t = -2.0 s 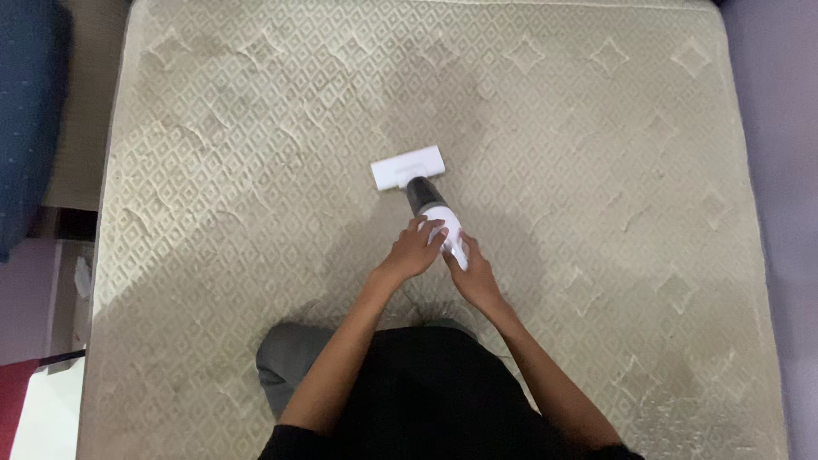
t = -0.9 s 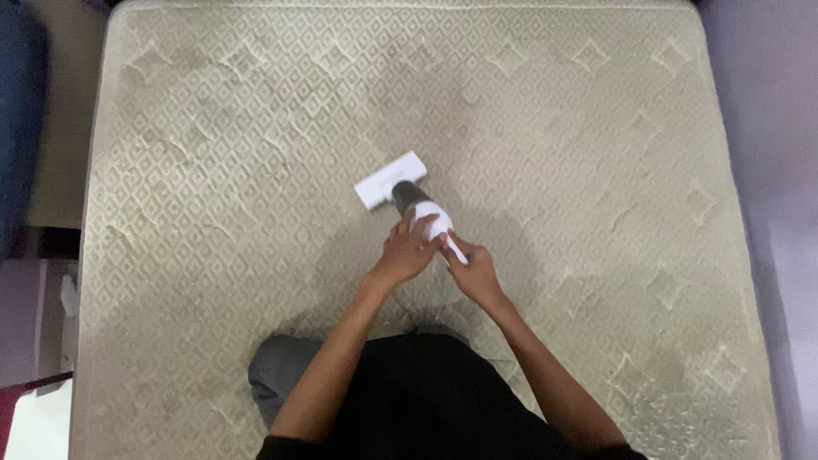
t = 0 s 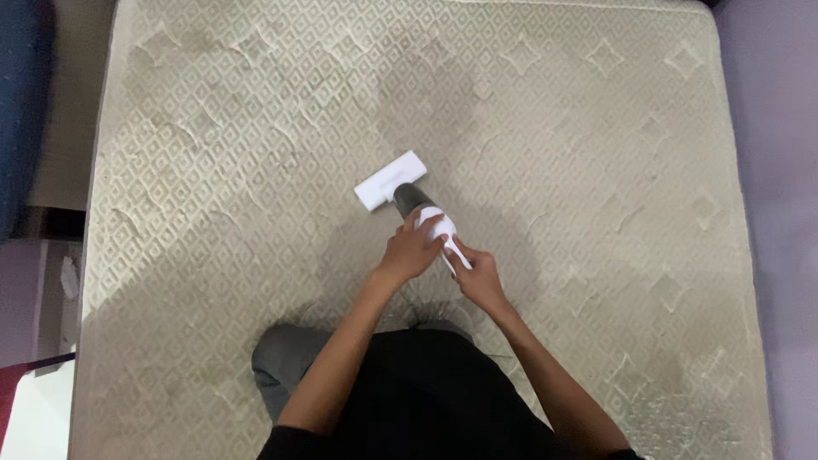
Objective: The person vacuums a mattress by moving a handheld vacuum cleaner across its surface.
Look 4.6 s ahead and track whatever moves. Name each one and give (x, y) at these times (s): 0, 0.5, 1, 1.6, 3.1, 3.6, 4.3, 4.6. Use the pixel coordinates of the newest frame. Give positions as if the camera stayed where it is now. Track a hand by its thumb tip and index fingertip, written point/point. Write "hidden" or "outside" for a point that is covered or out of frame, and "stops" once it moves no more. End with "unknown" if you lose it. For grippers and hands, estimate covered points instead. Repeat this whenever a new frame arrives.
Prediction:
white and grey handheld vacuum cleaner: (417, 207) (397, 202) (403, 209) (398, 193) (398, 195) (407, 228) (385, 223) (381, 229)
left hand: (445, 240)/(440, 215) (425, 246)/(417, 220) (430, 241)/(420, 222) (430, 226)/(418, 203) (423, 223)/(416, 202) (429, 254)/(422, 232) (404, 255)/(400, 233) (396, 261)/(389, 241)
right hand: (447, 250)/(451, 237) (425, 251)/(430, 233) (431, 255)/(437, 238) (425, 234)/(432, 221) (421, 237)/(431, 224) (432, 271)/(442, 254) (408, 272)/(422, 249) (395, 285)/(411, 261)

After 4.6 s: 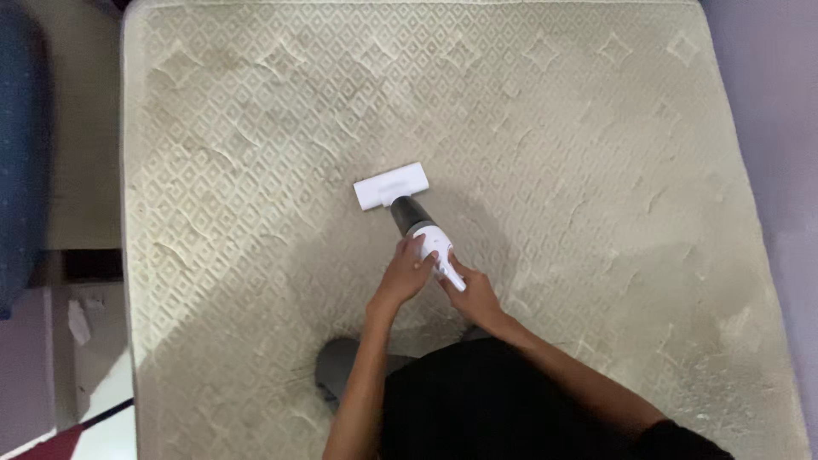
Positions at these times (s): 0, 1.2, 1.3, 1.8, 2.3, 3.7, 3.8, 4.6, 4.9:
white and grey handheld vacuum cleaner: (415, 222) (383, 250) (380, 264) (378, 250) (381, 245) (421, 240) (429, 246) (447, 219) (419, 243)
left hand: (435, 253)/(421, 235) (405, 289)/(384, 257) (402, 297)/(380, 266) (394, 283)/(369, 251) (401, 271)/(370, 242) (450, 265)/(412, 244) (462, 270)/(425, 249) (472, 242)/(446, 219) (433, 270)/(413, 246)
right hand: (439, 276)/(448, 251) (387, 314)/(411, 292) (381, 335)/(404, 311) (373, 321)/(396, 294) (386, 305)/(407, 280) (458, 287)/(457, 263) (469, 290)/(471, 267) (471, 264)/(480, 246) (428, 296)/(452, 275)

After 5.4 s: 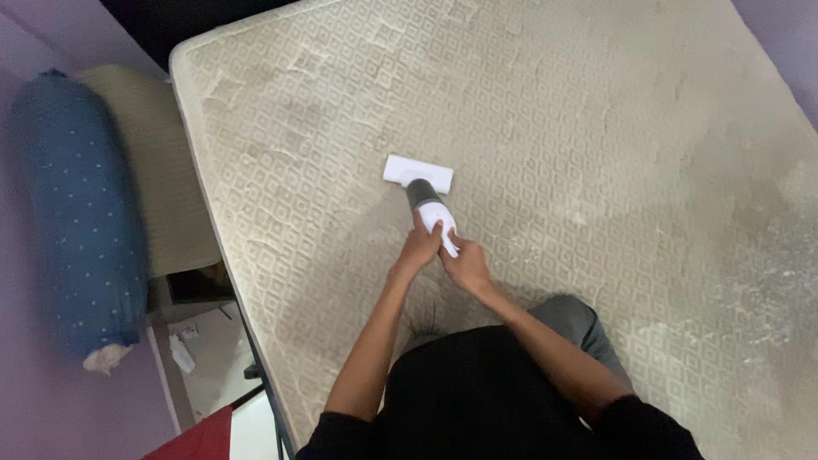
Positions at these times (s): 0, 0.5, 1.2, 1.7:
white and grey handheld vacuum cleaner: (426, 202) (434, 232) (422, 216) (426, 226)
left hand: (440, 222)/(412, 210) (458, 265)/(426, 245) (445, 241)/(411, 227) (452, 259)/(418, 242)
right hand: (441, 247)/(450, 229) (461, 279)/(469, 267) (447, 257)/(455, 249) (456, 272)/(465, 260)

